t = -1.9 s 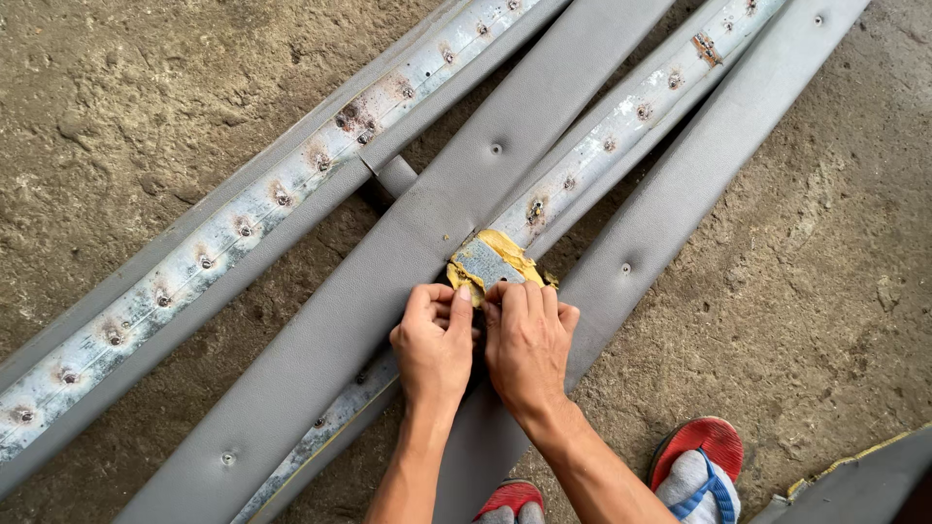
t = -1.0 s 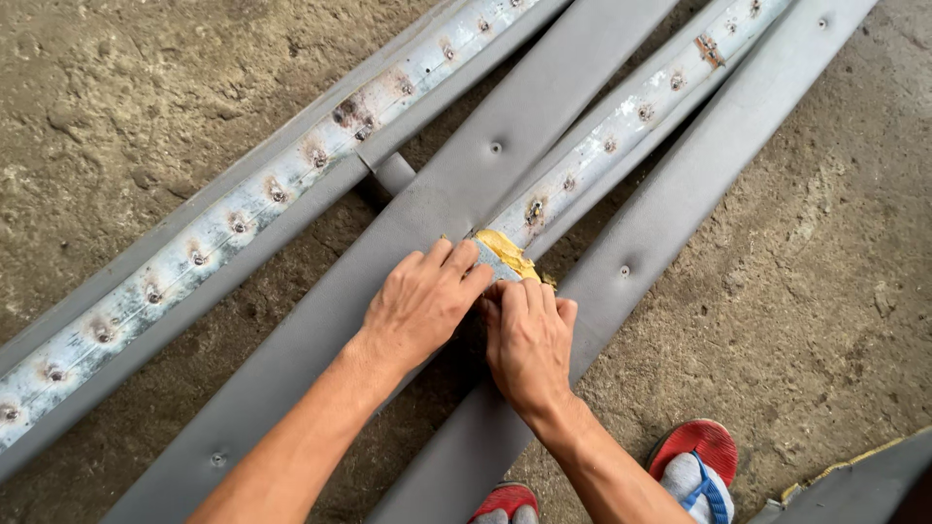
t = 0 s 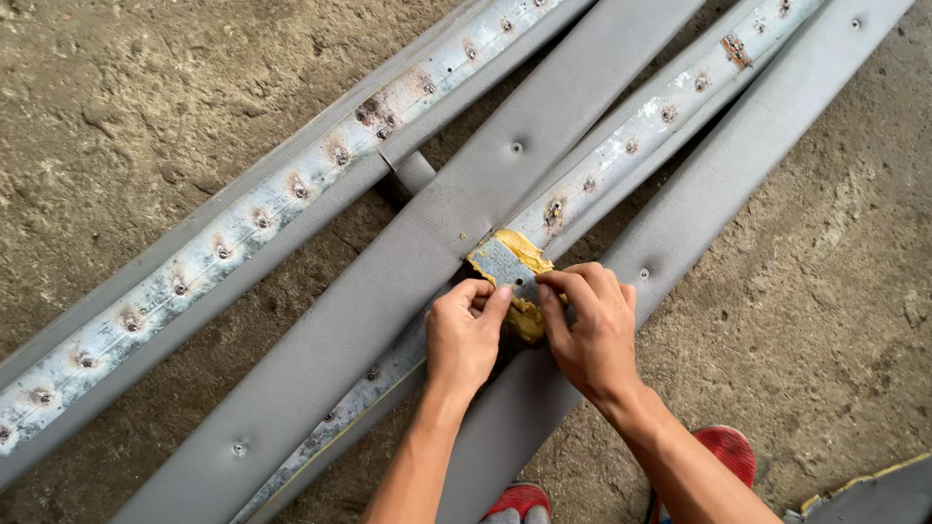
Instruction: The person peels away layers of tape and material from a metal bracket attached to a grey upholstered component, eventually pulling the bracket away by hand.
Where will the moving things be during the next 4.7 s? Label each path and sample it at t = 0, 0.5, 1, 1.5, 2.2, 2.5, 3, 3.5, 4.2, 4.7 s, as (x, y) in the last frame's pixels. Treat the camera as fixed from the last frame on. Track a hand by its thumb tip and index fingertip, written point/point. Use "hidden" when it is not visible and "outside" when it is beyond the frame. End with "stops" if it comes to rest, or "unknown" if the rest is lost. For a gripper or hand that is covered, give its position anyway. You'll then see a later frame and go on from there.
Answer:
yellow adhesive-backed wrapping material: (517, 284) (515, 281) (518, 286) (516, 286) (516, 285) (517, 287) (521, 288) (526, 291) stops
left hand: (509, 284)/(498, 294) (489, 275)/(485, 286) (499, 275)/(491, 285) (484, 273)/(490, 279) (499, 271)/(486, 277) (482, 273)/(488, 279) (484, 275)/(488, 284) (476, 266)/(483, 267) (476, 262)/(491, 276) (475, 263)/(493, 272)
right hand: (543, 291)/(543, 280) (536, 266)/(543, 241) (516, 252)/(516, 228) (515, 241)/(517, 241) (515, 247)/(520, 245) (516, 246)/(519, 247) (516, 244)/(520, 257) (510, 239)/(518, 253) (513, 253)/(515, 257) (520, 247)/(515, 255)

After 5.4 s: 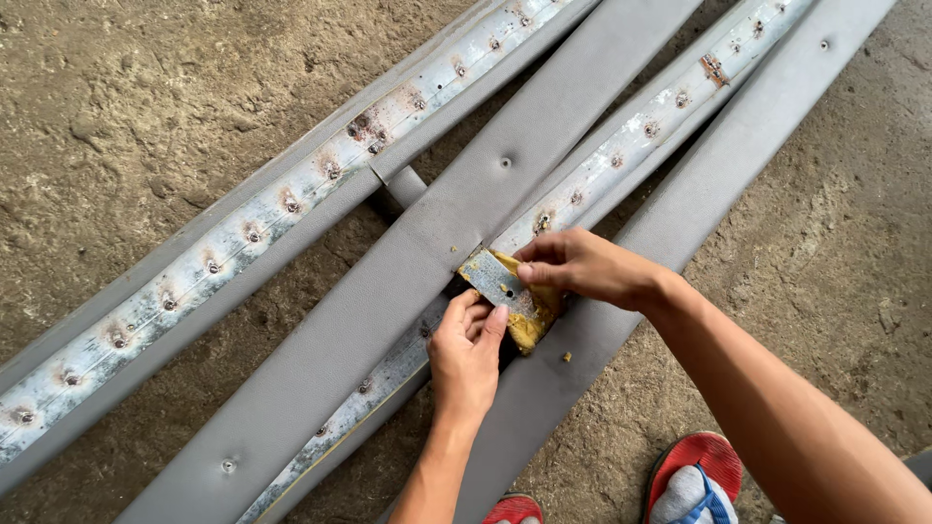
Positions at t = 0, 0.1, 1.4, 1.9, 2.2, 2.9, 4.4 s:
yellow adhesive-backed wrapping material: (524, 304) (524, 307) (523, 293) (520, 288) (523, 296) (521, 284) (515, 289)
left hand: (501, 305)/(489, 291) (504, 306)/(492, 288) (511, 316)/(503, 312) (540, 344)/(530, 321) (535, 347)/(529, 333) (525, 338)/(541, 330) (525, 302)/(509, 339)
right hand: (518, 276)/(511, 275) (526, 288)/(516, 281) (537, 283)/(542, 274) (542, 311)/(552, 292) (549, 307)/(552, 295) (548, 304)/(553, 291) (545, 298)/(553, 295)

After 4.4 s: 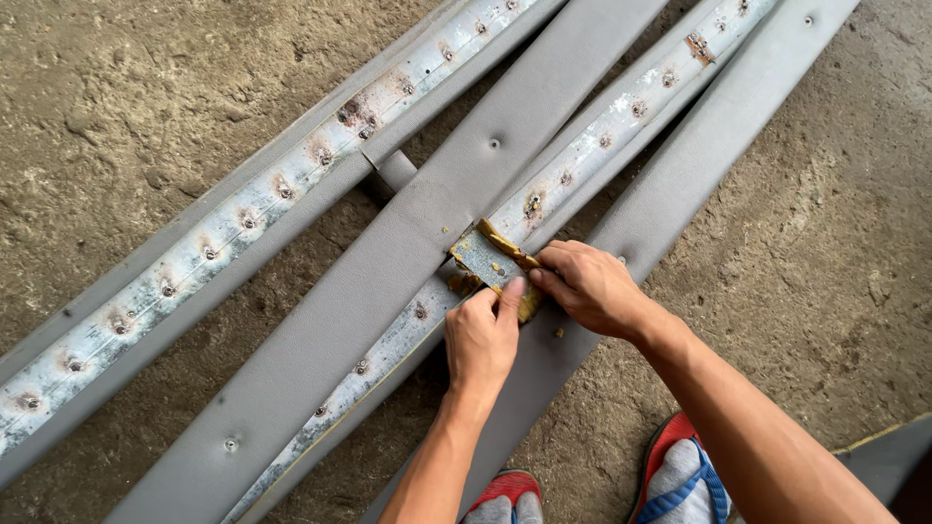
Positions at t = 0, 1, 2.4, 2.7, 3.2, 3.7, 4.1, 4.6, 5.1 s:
left hand: (518, 280)/(503, 317) (515, 286)/(502, 312) (534, 316)/(528, 286) (510, 320)/(525, 299) (540, 317)/(528, 302) (535, 314)/(526, 303) (536, 317)/(528, 304) (535, 312)/(517, 316) (524, 295)/(509, 315)
right hand: (537, 276)/(546, 273) (541, 278)/(553, 276) (541, 276)/(544, 261) (542, 275)/(545, 265) (548, 294)/(555, 280) (546, 292)/(549, 275) (543, 288)/(551, 274) (534, 282)/(543, 276) (538, 273)/(539, 266)

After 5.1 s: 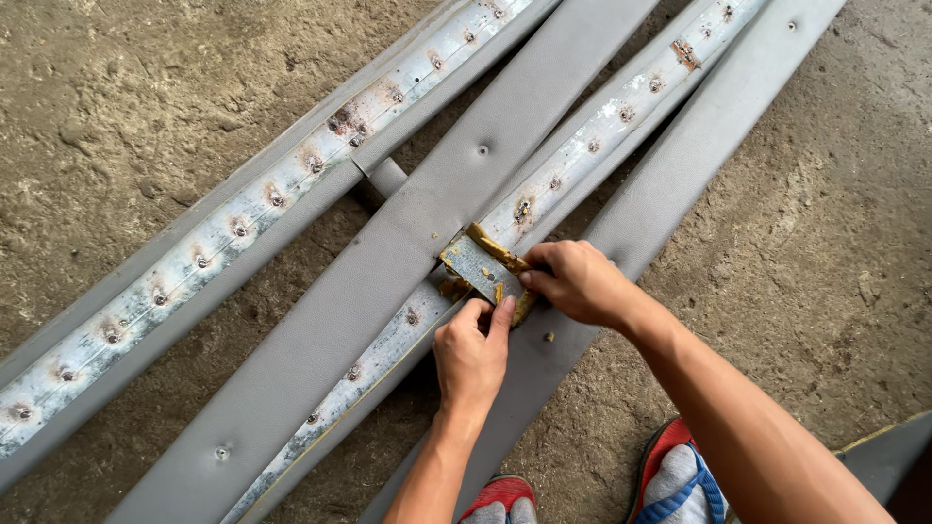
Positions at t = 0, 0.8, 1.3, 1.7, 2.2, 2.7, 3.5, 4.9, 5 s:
left hand: (511, 299)/(497, 320) (493, 307)/(493, 328) (517, 301)/(512, 320) (526, 299)/(514, 298) (516, 307)/(508, 318) (514, 306)/(505, 305) (500, 286)/(504, 324) (519, 304)/(511, 309) (516, 307)/(510, 314)
right hand: (525, 278)/(526, 270) (523, 284)/(526, 271) (536, 292)/(532, 284) (521, 287)/(533, 286) (537, 287)/(522, 278) (537, 296)/(537, 282) (532, 302)/(541, 283) (533, 298)/(537, 281) (534, 294)/(531, 278)

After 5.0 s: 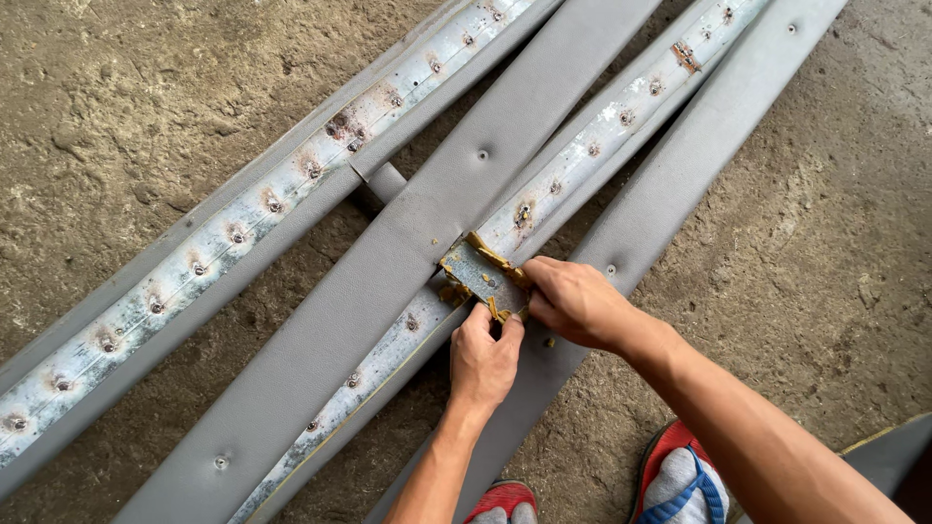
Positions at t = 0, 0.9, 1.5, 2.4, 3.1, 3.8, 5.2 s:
left hand: (515, 316)/(509, 322) (519, 317)/(510, 322) (518, 304)/(504, 329) (484, 315)/(473, 333) (515, 332)/(512, 316) (513, 334)/(495, 325) (489, 307)/(494, 344)
right hand: (534, 303)/(531, 287) (535, 302)/(538, 285) (525, 281)/(525, 278) (535, 305)/(535, 295) (537, 302)/(529, 290) (518, 319)/(537, 293) (512, 324)/(536, 293)

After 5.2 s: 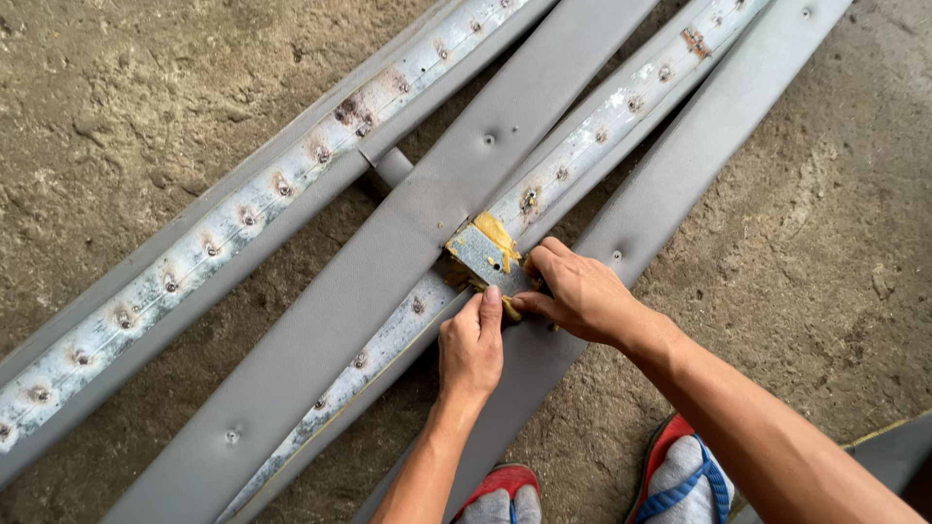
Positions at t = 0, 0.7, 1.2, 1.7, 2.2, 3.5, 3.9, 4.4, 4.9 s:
left hand: (492, 286)/(498, 324) (519, 308)/(512, 314) (532, 280)/(510, 312) (524, 301)/(511, 321) (518, 302)/(512, 319) (530, 299)/(522, 300) (537, 296)/(526, 296) (519, 303)/(516, 299) (527, 295)/(516, 292)
right hand: (515, 304)/(540, 274) (539, 290)/(535, 281) (532, 298)/(533, 273) (535, 285)/(534, 275) (538, 295)/(532, 274) (584, 350)/(587, 339) (554, 293)/(560, 280) (520, 294)/(541, 274) (532, 293)/(534, 278)

